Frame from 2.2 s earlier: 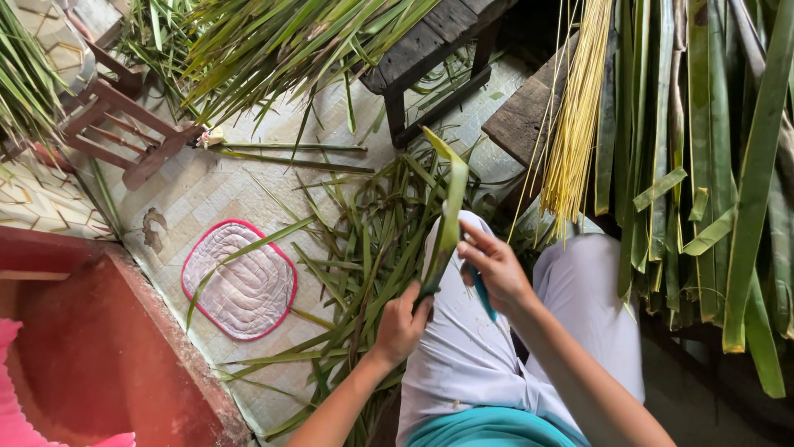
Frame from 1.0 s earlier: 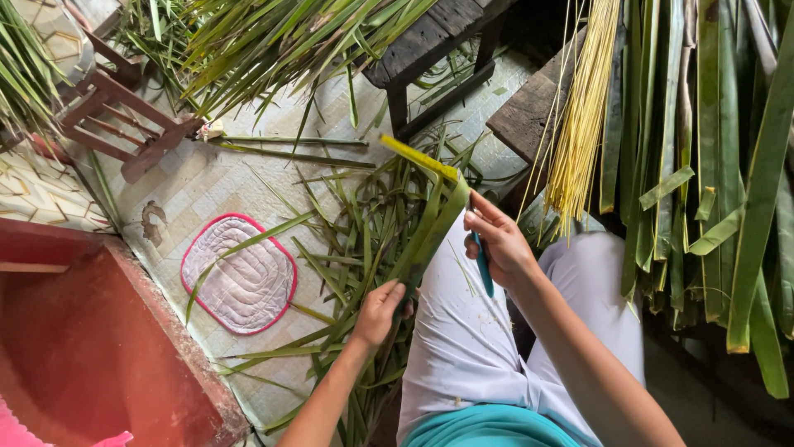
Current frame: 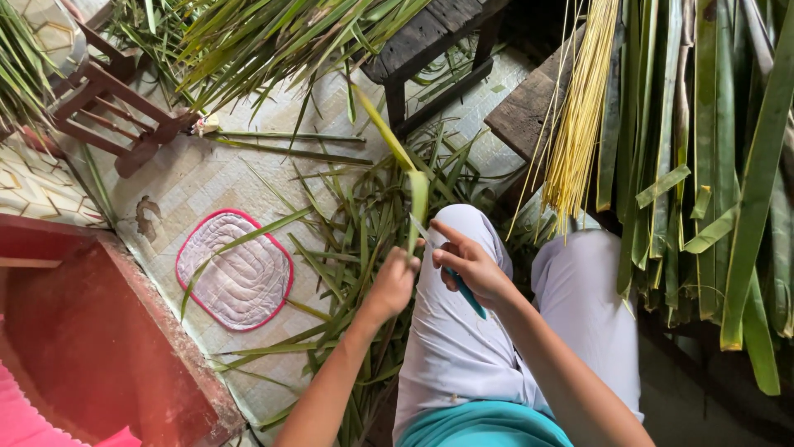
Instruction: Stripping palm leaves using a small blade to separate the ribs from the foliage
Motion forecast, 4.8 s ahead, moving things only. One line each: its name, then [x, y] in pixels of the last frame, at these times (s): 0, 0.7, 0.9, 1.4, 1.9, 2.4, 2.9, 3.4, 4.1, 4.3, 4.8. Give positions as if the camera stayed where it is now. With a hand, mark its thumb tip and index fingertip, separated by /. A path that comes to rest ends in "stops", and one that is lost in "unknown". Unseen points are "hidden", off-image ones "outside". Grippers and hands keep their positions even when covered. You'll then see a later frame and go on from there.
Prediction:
small knife with teal handle: [452, 271] [470, 282] [460, 287] [457, 288] [455, 278] [471, 291] [486, 249] [498, 257] [489, 280] [491, 268] [492, 271]
green palm leaflet with thin rib: [416, 223] [449, 231] [452, 236] [451, 238] [444, 239] [439, 256] [423, 297] [413, 263] [436, 280] stops
left hand: [412, 267]/[422, 265] [445, 264]/[447, 261] [435, 263]/[439, 250] [429, 262]/[429, 256] [437, 261]/[429, 265] [424, 263]/[434, 249] [409, 296]/[418, 283] [411, 274]/[413, 257] [430, 284]/[436, 269] [428, 286]/[434, 270] [426, 291]/[434, 277]
right hand: [436, 254]/[433, 224] [454, 256]/[444, 226] [449, 280]/[446, 234] [444, 273]/[439, 238] [448, 268]/[445, 242] [451, 262]/[449, 239] [467, 207]/[468, 183] [498, 240]/[516, 203] [472, 250]/[468, 227] [478, 237]/[475, 215] [476, 243]/[469, 219]

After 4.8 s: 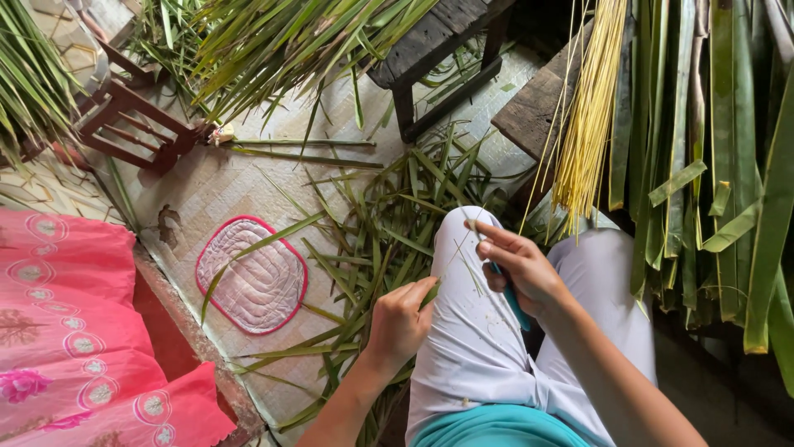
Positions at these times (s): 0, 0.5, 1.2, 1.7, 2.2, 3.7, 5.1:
small knife with teal handle: [500, 274] [474, 309] [513, 288] [520, 279] [519, 265] [479, 307] [512, 265]
green palm leaflet with thin rib: [439, 281] [441, 271] [433, 278] [435, 278] [461, 257] [469, 257] [450, 251]
left hand: [432, 296]/[440, 281] [447, 274]/[452, 294] [425, 291]/[435, 296] [426, 286]/[438, 290] [437, 302]/[453, 297] [449, 296]/[450, 301] [428, 290]/[439, 282]
right hand: [483, 246]/[475, 221] [460, 290]/[453, 259] [494, 254]/[484, 223] [508, 243]/[496, 211] [509, 231]/[498, 201] [465, 290]/[456, 257] [490, 220]/[483, 196]

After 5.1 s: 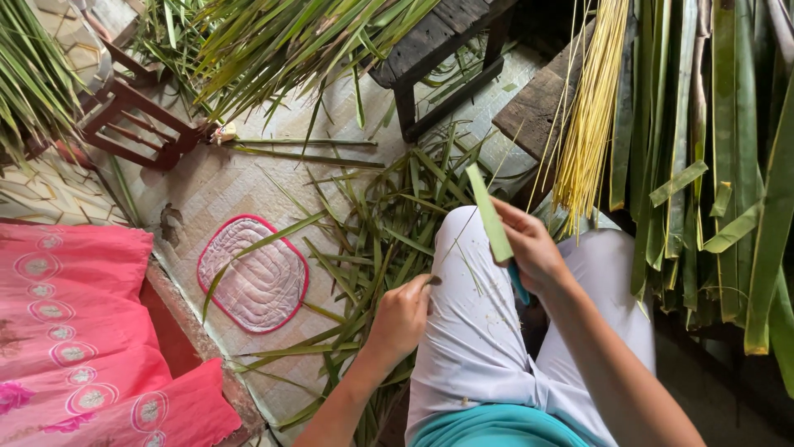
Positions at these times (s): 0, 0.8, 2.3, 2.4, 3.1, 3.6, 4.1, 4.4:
small knife with teal handle: [511, 264] [505, 267] [547, 258] [530, 274] [521, 286] [513, 286] [481, 318] [484, 317]
green palm leaflet with thin rib: [449, 251] [450, 252] [467, 261] [464, 260] [458, 257] [459, 254] [468, 254] [469, 256]
left hand: [428, 290]/[438, 281] [430, 296]/[439, 285] [430, 306]/[439, 313] [434, 303]/[442, 309] [431, 295]/[437, 298] [434, 303]/[448, 292] [456, 279]/[457, 272] [452, 282]/[456, 271]
right hand: [490, 219]/[482, 196] [483, 232]/[473, 212] [539, 220]/[521, 193] [518, 237]/[502, 209] [506, 249]/[491, 218] [501, 247]/[483, 217] [465, 299]/[462, 255] [470, 288]/[463, 257]

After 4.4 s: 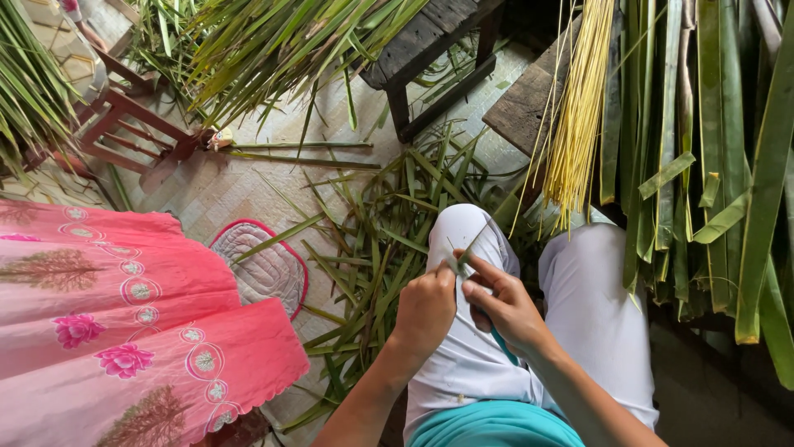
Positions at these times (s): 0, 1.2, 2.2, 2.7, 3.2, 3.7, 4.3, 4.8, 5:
small knife with teal handle: [480, 313] [501, 246] [509, 290] [483, 313] [500, 310] [494, 299] [472, 312] [480, 304] [480, 301]
left hand: [448, 279]/[451, 268] [431, 280]/[435, 268] [439, 286]/[444, 313] [437, 285]/[440, 301] [444, 289]/[456, 304] [450, 288]/[457, 299] [440, 286]/[453, 283] [443, 286]/[451, 268] [447, 283]/[451, 265]
right hand: [465, 284]/[458, 253] [487, 232]/[487, 200] [490, 251]/[474, 227] [466, 287]/[453, 263] [481, 280]/[462, 256] [476, 272]/[464, 245] [457, 300]/[453, 252] [466, 285]/[457, 253] [468, 287]/[460, 256]

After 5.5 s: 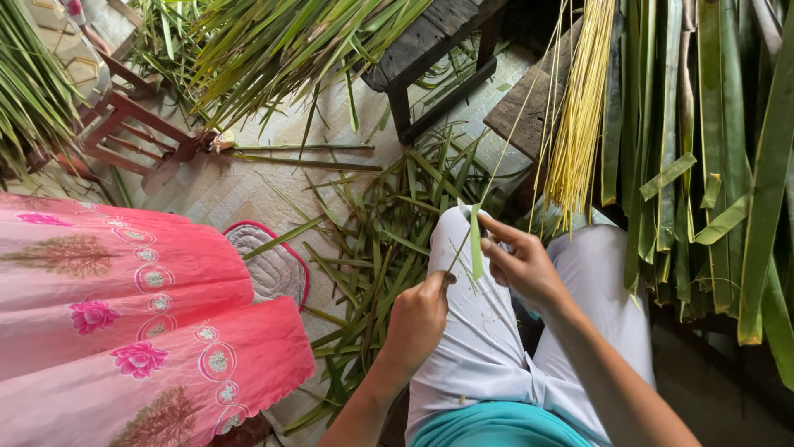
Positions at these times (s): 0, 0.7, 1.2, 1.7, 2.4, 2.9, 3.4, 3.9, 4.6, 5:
small knife with teal handle: [495, 248] [488, 295] [471, 295] [477, 298] [475, 305] [493, 306] [520, 272] [512, 294] [505, 279] [476, 317]
left hand: [442, 290]/[449, 275] [433, 277]/[439, 266] [442, 277]/[451, 277] [437, 285]/[440, 275] [438, 281]/[452, 287] [444, 282]/[451, 286] [441, 296]/[448, 296] [440, 297]/[444, 289] [443, 295]/[450, 301] [453, 288]/[453, 288]
right hand: [483, 240]/[480, 214] [467, 268]/[457, 243] [459, 288]/[452, 259] [461, 287]/[449, 257] [463, 293]/[451, 264] [472, 284]/[462, 260] [506, 236]/[490, 209] [497, 259]/[477, 233] [491, 251]/[482, 217] [459, 304]/[455, 255]

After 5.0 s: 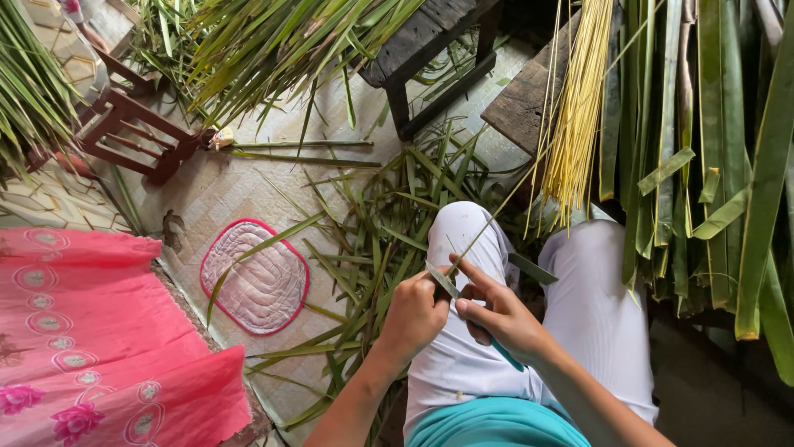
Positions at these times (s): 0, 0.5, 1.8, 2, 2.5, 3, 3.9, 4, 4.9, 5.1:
small knife with teal handle: [474, 315] [484, 313] [486, 311] [484, 311] [477, 292] [471, 296] [479, 292] [478, 292] [522, 255] [495, 293]
left hand: [451, 286]/[451, 287] [449, 290]/[452, 271] [447, 294]/[449, 293] [447, 292]/[451, 286] [454, 279]/[453, 287] [440, 277]/[443, 288] [440, 274]/[448, 284] [438, 274]/[451, 284] [453, 312]/[448, 300] [447, 281]/[443, 307]
right hand: [458, 303]/[454, 253] [471, 287]/[460, 250] [476, 312]/[472, 274] [473, 306]/[468, 268] [458, 284]/[457, 282] [456, 281]/[450, 257] [463, 278]/[452, 253] [465, 277]/[451, 254] [516, 225]/[495, 206] [477, 263]/[466, 238]

